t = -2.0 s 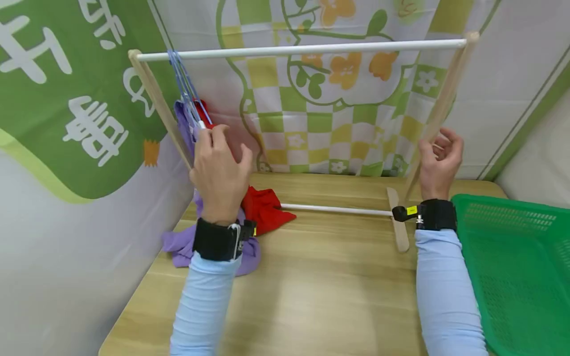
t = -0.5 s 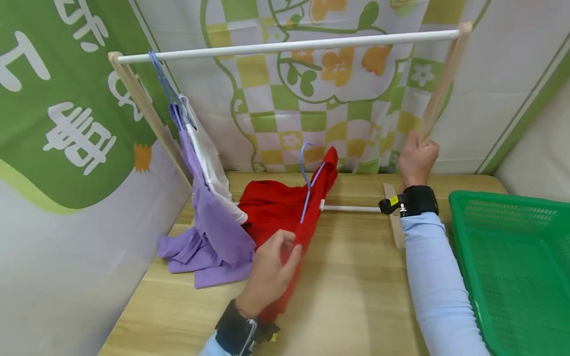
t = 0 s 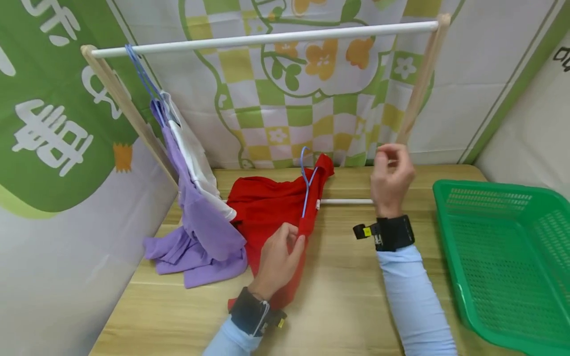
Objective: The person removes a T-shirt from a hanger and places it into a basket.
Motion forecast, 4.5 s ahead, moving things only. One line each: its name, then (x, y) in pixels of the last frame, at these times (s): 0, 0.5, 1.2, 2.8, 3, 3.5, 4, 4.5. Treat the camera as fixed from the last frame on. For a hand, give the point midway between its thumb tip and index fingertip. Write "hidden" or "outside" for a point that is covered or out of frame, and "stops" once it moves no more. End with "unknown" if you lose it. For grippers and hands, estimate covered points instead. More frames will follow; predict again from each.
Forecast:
red T-shirt: (274, 218) (272, 216) (284, 215) (287, 220) (286, 220) (303, 228) (349, 238) (502, 231)
blue wire hanger: (309, 186) (314, 181) (351, 199) (370, 130) stops
left hand: (294, 235) (304, 244) (287, 208) (263, 197) (266, 201) (293, 210) (359, 214) (498, 225)

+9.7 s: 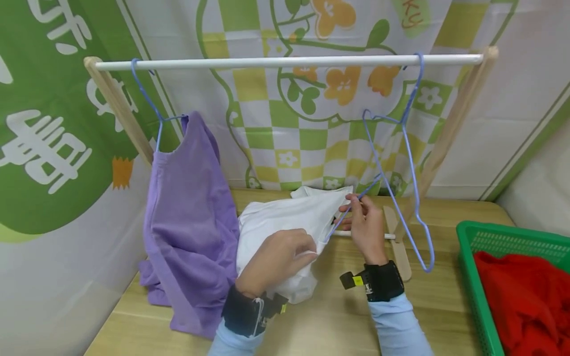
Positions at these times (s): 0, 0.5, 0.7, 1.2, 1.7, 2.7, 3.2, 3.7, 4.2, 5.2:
white T-shirt: (285, 232) (300, 239) (299, 239) (304, 242) (303, 243) (302, 241) (297, 245) stops
blue wire hanger: (349, 208) (368, 222) (370, 237) (364, 251) (377, 268) (469, 296) (434, 244) (441, 190) (445, 181) (423, 169)
left hand: (306, 253) (323, 296) (323, 281) (301, 234) (298, 234) (300, 230) (298, 230) (295, 228) stops
right hand: (339, 197) (365, 195) (371, 195) (366, 204) (383, 237) (483, 286) (388, 185) (406, 132) (409, 116) (394, 113)

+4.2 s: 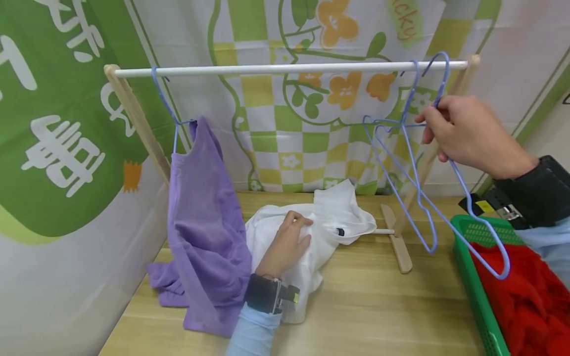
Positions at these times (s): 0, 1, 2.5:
blue wire hanger: (441, 178) (421, 168) (426, 160)
left hand: (303, 227) (300, 226) (280, 234)
right hand: (409, 120) (395, 117) (295, 238)

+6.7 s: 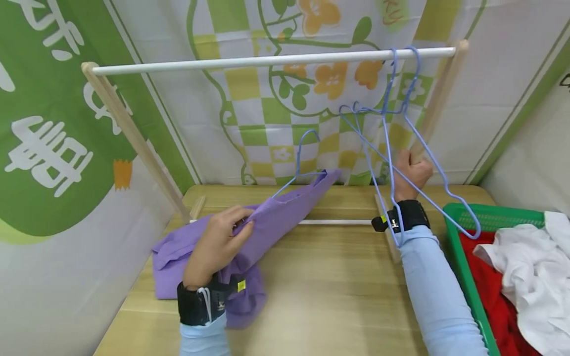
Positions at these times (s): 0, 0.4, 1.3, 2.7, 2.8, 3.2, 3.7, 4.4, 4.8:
purple T-shirt: hidden (241, 239) (231, 246) (258, 243) (258, 243) (247, 242) (246, 247) stops
blue wire hanger: hidden (300, 179) (312, 187) (342, 200) (342, 200) (336, 214) (336, 243) (357, 232) (358, 126)

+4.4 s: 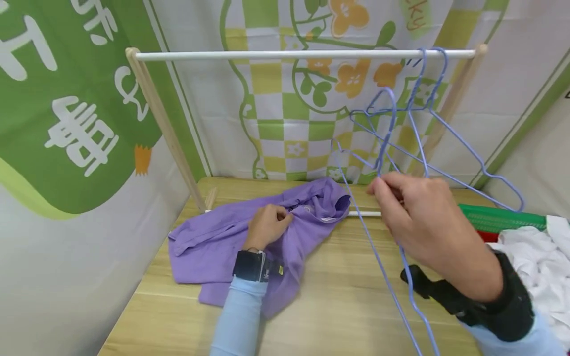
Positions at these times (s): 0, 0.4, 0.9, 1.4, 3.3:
blue wire hanger: (379, 222) (382, 124) (370, 145) (340, 138) (340, 138)
right hand: (363, 190) (367, 99) (356, 124) (355, 210) unknown

